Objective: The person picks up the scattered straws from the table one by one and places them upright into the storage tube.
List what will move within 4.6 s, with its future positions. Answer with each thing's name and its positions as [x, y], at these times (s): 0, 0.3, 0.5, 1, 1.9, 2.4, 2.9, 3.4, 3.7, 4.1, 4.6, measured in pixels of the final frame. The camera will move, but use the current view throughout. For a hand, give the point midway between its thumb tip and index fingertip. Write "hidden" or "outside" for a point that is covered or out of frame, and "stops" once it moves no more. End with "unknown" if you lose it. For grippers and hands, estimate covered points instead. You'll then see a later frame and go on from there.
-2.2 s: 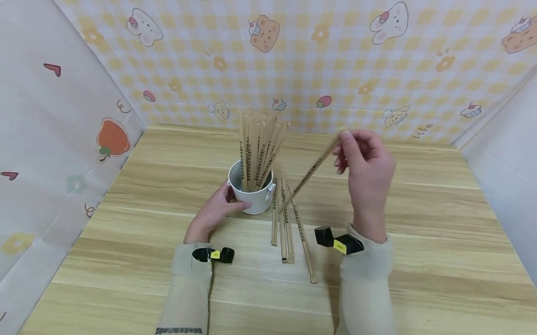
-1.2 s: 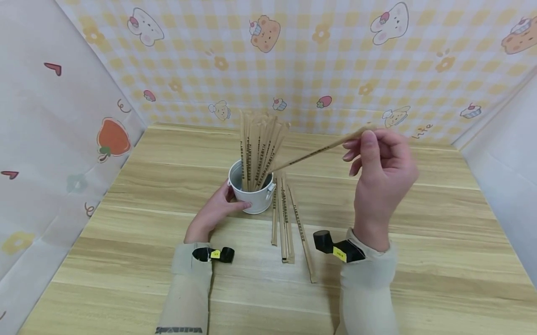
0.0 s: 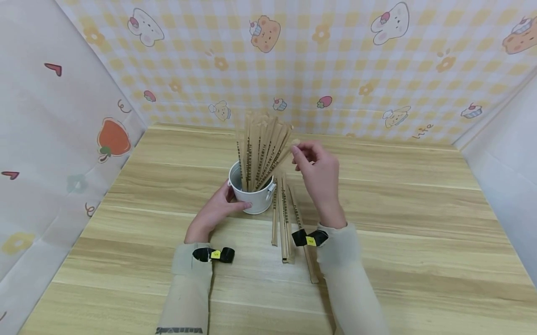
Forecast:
straw in brown paper wrapper: [301, 229] [301, 229] [301, 229] [301, 229] [307, 235] [309, 207] [305, 180] [320, 155] [314, 156] [292, 163] [278, 166]
right hand: [290, 148] [286, 156] [287, 163] [294, 183] [291, 191] [304, 168] [319, 149] [353, 141] [350, 143] [317, 145] [292, 149]

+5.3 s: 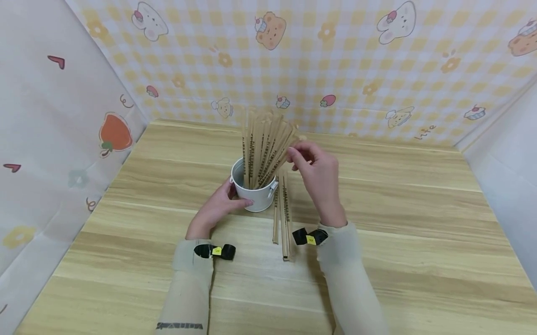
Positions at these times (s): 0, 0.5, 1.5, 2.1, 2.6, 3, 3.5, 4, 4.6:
straw in brown paper wrapper: [288, 217] [288, 217] [288, 217] [287, 218] [295, 201] [297, 179] [313, 153] [317, 145] [288, 152]
right hand: [287, 150] [289, 153] [286, 190] [285, 192] [297, 170] [307, 152] [326, 140] [332, 137] [298, 144]

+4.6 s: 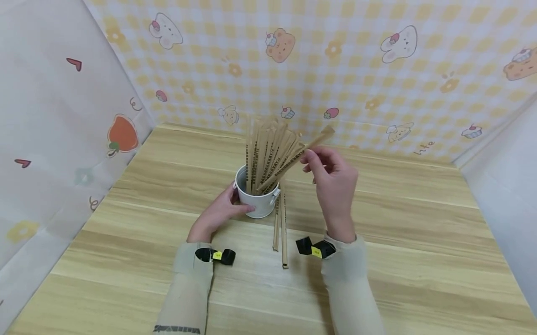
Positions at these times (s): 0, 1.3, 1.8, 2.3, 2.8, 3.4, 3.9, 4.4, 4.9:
straw in brown paper wrapper: [294, 160] [278, 167] stops
straw in brown paper wrapper: [284, 227] [284, 227] [284, 227] [284, 227] [284, 227] [285, 230] [297, 226] [302, 202] [319, 167]
right hand: [305, 152] [279, 166] [288, 164] [298, 163] [282, 191] [281, 200] [285, 200] [299, 175] [326, 149]

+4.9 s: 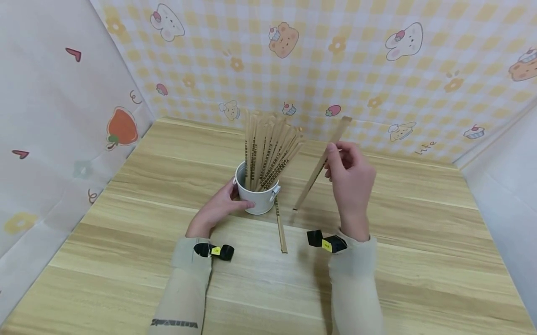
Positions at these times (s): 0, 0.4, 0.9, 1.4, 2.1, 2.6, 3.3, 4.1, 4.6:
straw in brown paper wrapper: [321, 165] [339, 154] [315, 152] [288, 158] [278, 164] stops
right hand: [328, 146] [350, 142] [323, 143] [291, 151] [279, 161] [280, 163] [284, 177] [277, 192] [277, 191]

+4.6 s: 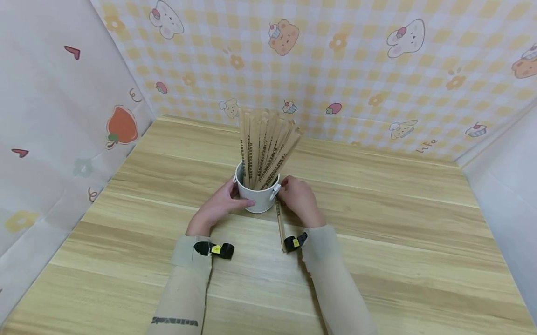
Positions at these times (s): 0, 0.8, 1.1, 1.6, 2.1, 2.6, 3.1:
straw in brown paper wrapper: [279, 215] [287, 205] [294, 185] [309, 148] [318, 143] [292, 152] [278, 160]
right hand: [277, 189] [285, 184] [294, 167] [309, 149] [318, 147] [293, 156] [281, 163]

